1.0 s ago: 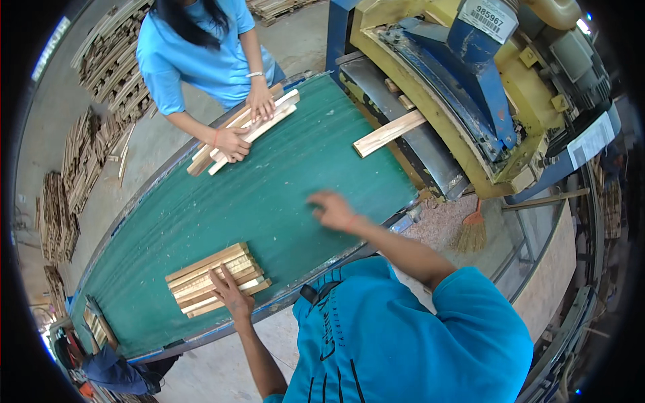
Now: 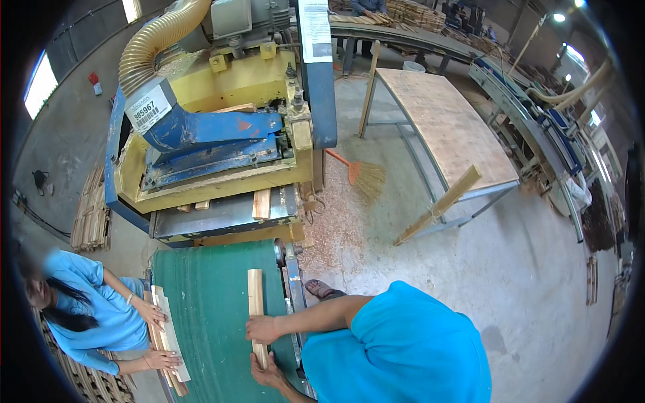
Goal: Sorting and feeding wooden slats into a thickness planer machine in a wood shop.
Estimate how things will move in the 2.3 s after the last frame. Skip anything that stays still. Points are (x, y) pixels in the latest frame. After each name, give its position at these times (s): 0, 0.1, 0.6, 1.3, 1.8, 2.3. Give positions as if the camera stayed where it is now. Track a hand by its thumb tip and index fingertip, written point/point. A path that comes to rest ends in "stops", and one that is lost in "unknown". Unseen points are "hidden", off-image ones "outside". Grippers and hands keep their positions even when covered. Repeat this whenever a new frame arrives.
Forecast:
long pale wooden slat: (257, 317) (254, 321) (252, 333) (253, 348) (271, 348) (277, 351)
wooden slat with reddish grain: (262, 203) (262, 203) (262, 203) (262, 203) (262, 203) (262, 224)
left hand: (268, 355)/(252, 355) (266, 356)/(254, 358) (261, 364)/(255, 372) (267, 378)/(258, 384) (277, 375)/(259, 386) (284, 376)/(274, 387)
right hand: (260, 342)/(255, 338) (256, 335)/(249, 329) (255, 339)/(249, 334) (260, 349)/(253, 348) (279, 341)/(270, 338) (269, 261)/(252, 257)

